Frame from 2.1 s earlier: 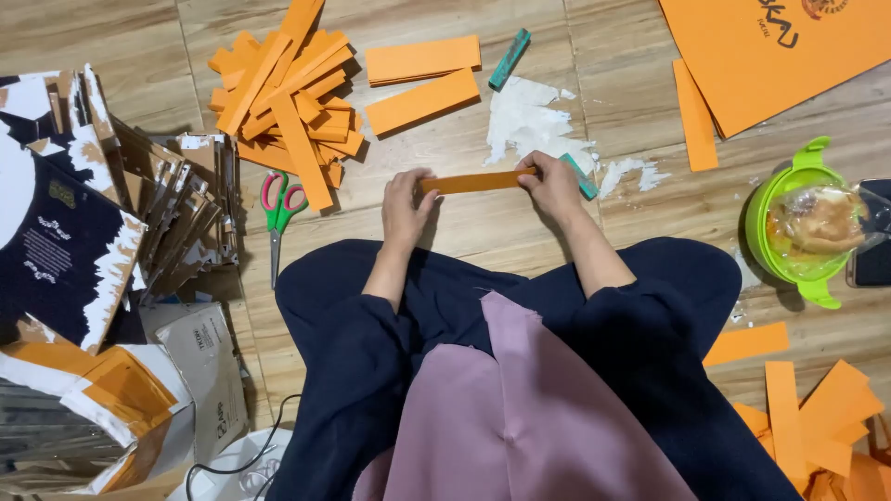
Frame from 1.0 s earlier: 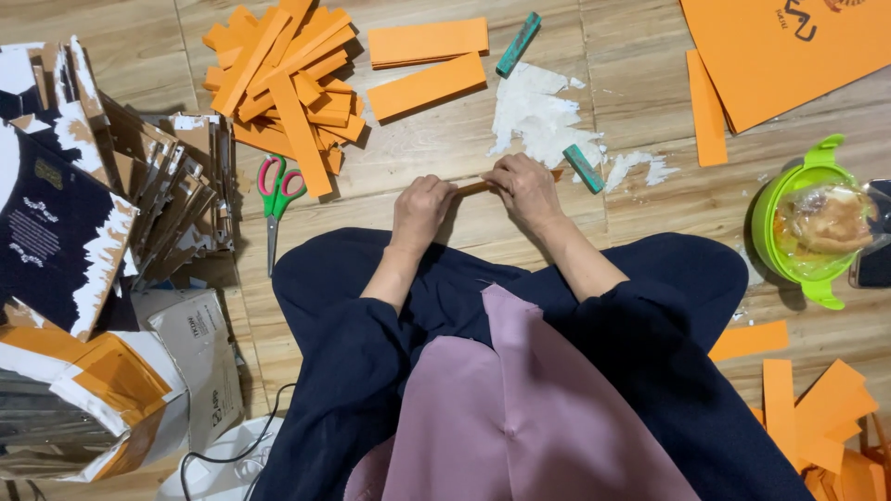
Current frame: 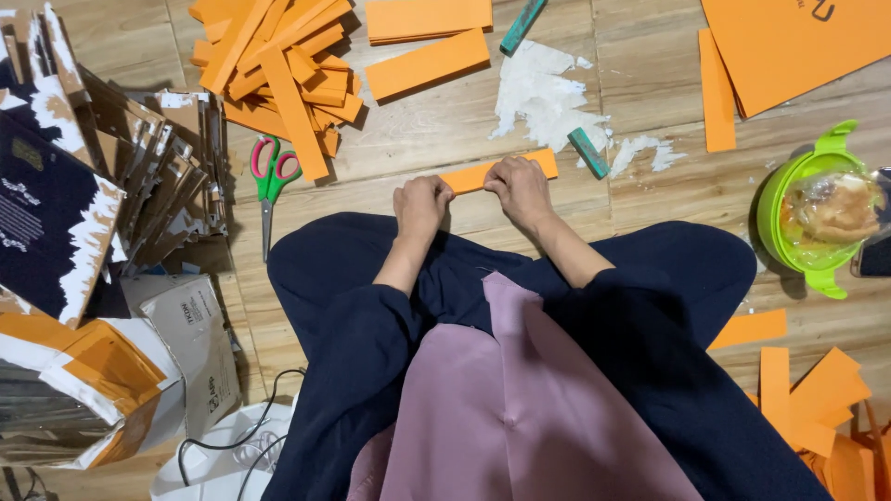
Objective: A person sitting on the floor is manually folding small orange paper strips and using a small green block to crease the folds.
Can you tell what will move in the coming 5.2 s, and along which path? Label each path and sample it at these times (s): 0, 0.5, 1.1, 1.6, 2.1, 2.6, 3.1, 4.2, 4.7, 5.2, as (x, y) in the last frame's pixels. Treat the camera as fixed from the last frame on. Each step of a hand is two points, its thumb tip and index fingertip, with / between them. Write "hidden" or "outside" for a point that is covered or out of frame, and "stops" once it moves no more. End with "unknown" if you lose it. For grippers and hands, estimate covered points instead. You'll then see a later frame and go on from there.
left hand: (450, 195)/(448, 198) (447, 193)/(445, 195) (449, 195)/(445, 150) (523, 238)/(512, 180) (520, 234)/(511, 178) (521, 236)/(511, 178) (513, 240)/(511, 179) (458, 186)/(453, 181) (483, 176)/(483, 136) (490, 198)/(488, 137)
right hand: (482, 186)/(490, 184) (485, 181)/(489, 181) (488, 180)/(500, 179) (527, 179)/(531, 174) (537, 168)/(545, 170) (547, 168)/(551, 168) (521, 190)/(518, 164) (523, 188)/(547, 163) (493, 216)/(494, 227) (569, 156)/(598, 127)

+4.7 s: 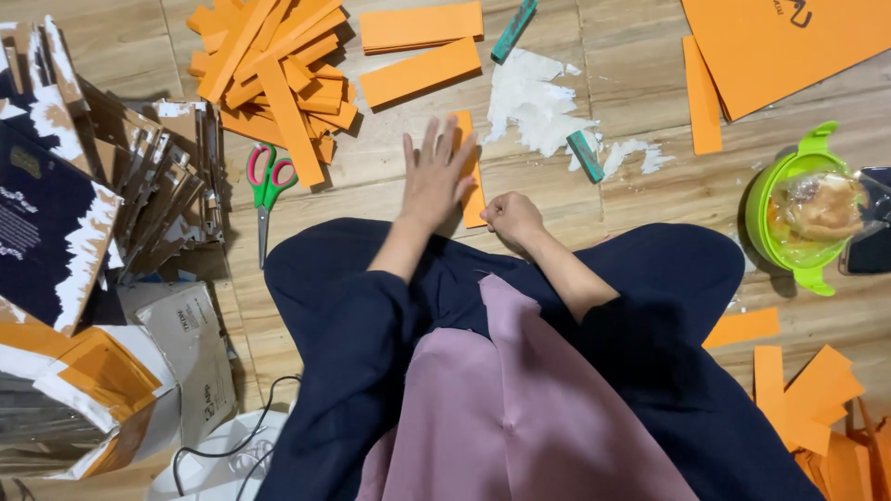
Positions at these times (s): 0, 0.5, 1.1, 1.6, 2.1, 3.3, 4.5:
orange paper strip: (468, 168) (470, 164) (473, 159) (475, 164) (472, 162) (463, 182) (296, 73)
small green block: (585, 157) (579, 150) (492, 187) (478, 83) (496, 213) (573, 185) (573, 185)
left hand: (475, 176)/(475, 136) (482, 197)/(479, 137) (478, 209)/(467, 127) (476, 212)/(457, 126) (476, 211)/(459, 130) (414, 189)/(408, 167) (378, 115)/(369, 83)
right hand: (485, 216)/(487, 226) (559, 155)/(587, 127) (494, 191)/(493, 188) (484, 88)/(482, 80) (504, 215)/(498, 208) (514, 184)/(511, 177) (509, 170)/(509, 166)

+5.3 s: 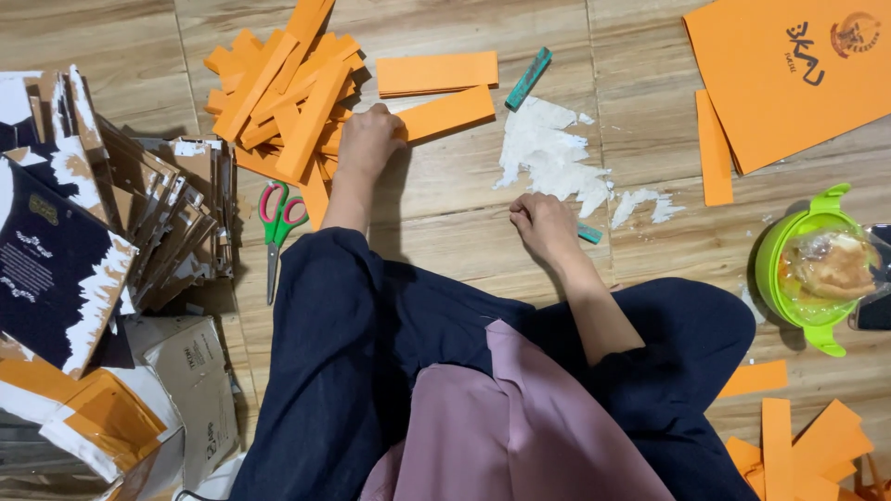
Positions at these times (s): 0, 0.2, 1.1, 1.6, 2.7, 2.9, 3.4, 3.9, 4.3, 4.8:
orange paper strip: (437, 116) (437, 112) (436, 106) (484, 204) (491, 211) (485, 218) (492, 231) (494, 225) stops
left hand: (400, 147)/(399, 129) (398, 145)/(398, 129) (397, 139)/(395, 140) (451, 228)/(417, 181) (449, 228)/(454, 219) (452, 239)/(458, 224) (461, 236)/(461, 236) (453, 240)/(450, 247) stops
right hand: (514, 218)/(515, 212) (514, 218)/(514, 213) (529, 185)/(512, 205) (528, 208)/(533, 194) (518, 215)/(531, 182) (476, 257)/(478, 236) (489, 230)/(494, 223) (489, 233)/(502, 238) (491, 237)/(498, 237) (494, 228)/(498, 230)

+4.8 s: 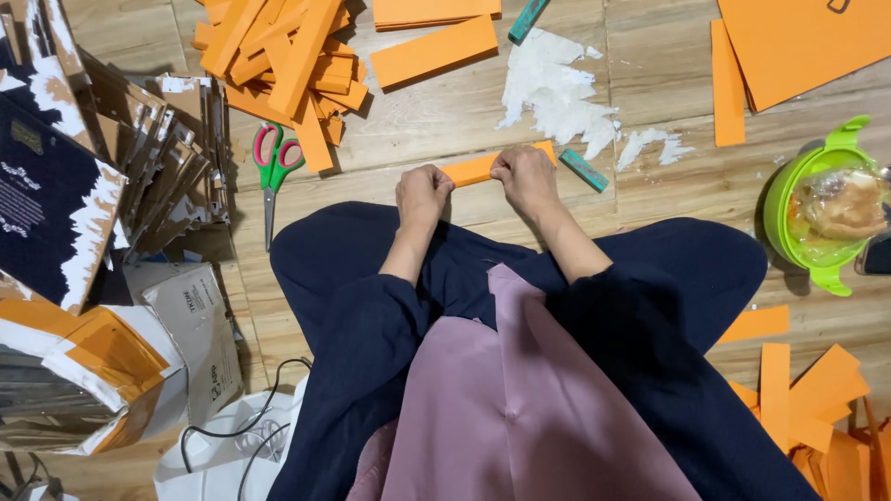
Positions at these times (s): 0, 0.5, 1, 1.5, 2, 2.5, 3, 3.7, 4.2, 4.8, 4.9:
left hand: (449, 186)/(446, 189) (449, 188)/(436, 184) (514, 232)/(497, 170) (512, 228)/(500, 168) (511, 227)/(501, 167) (500, 228)/(498, 172) (496, 227)/(488, 171) (440, 173)/(435, 169) (474, 160)/(479, 122) (497, 188)/(485, 124) (497, 187)/(487, 120)
right hand: (493, 172)/(497, 174) (493, 173)/(506, 171) (498, 174)/(497, 173) (524, 166)/(526, 160) (527, 166)/(531, 162) (494, 210)/(497, 165) (484, 218)/(515, 167) (517, 178)/(524, 157) (491, 202)/(492, 204) (503, 203)/(510, 201) (502, 202)/(509, 203)

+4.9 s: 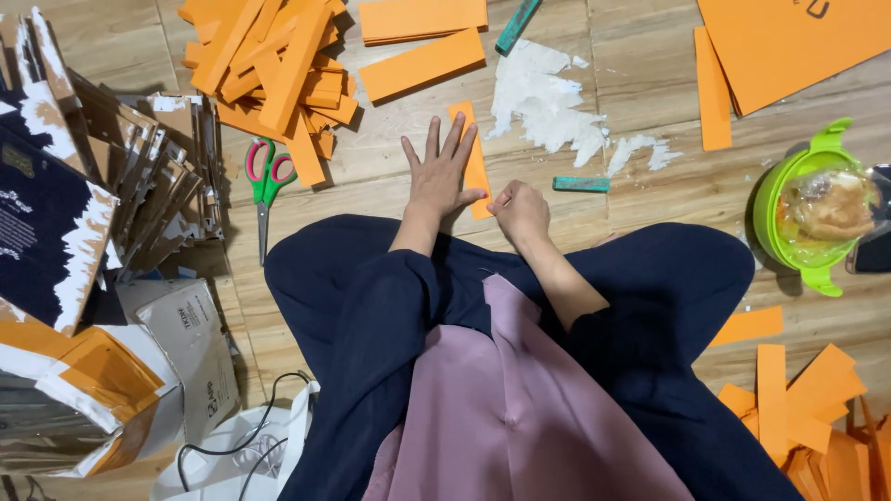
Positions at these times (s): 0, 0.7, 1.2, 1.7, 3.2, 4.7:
orange paper strip: (471, 160) (465, 168) (452, 182) (460, 188) (444, 183) (473, 213)
left hand: (487, 193)/(475, 127) (491, 215)/(462, 135) (453, 175)/(447, 176) (470, 197)/(462, 197) (445, 169)/(440, 166) (482, 169)/(473, 164)
right hand: (493, 208)/(499, 209) (483, 201)/(493, 194) (466, 215)/(468, 206) (464, 211)/(467, 210) (466, 225)/(469, 227) (494, 163)/(494, 161)

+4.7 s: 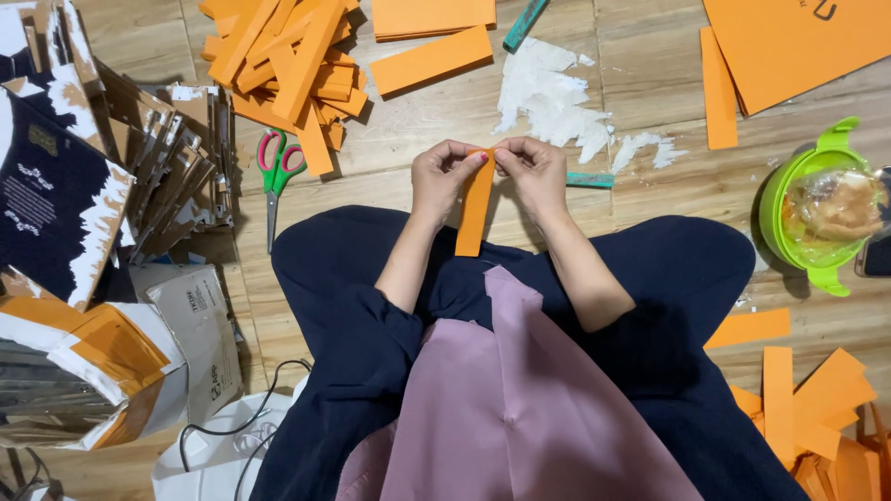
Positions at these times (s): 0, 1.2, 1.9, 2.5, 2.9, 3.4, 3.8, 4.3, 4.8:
orange paper strip: (476, 199) (454, 150) (469, 153) stops
small green block: (586, 180) (586, 180) (586, 180) (499, 181) (480, 139) (466, 93) (489, 199) (491, 193) (488, 76)
left hand: (485, 156)/(477, 150) (430, 106)/(423, 86) (485, 194)/(479, 134) (482, 205)/(467, 126) (481, 206)/(462, 125) (479, 205)/(459, 124) (477, 205)/(460, 123) stops
right hand: (497, 149)/(497, 147) (473, 202)/(473, 202) (492, 207)/(500, 196) (503, 190)/(501, 178) (488, 140)/(487, 137) (476, 94)/(476, 91) (501, 197)/(496, 194) (486, 198)/(477, 190) (478, 95)/(478, 80)

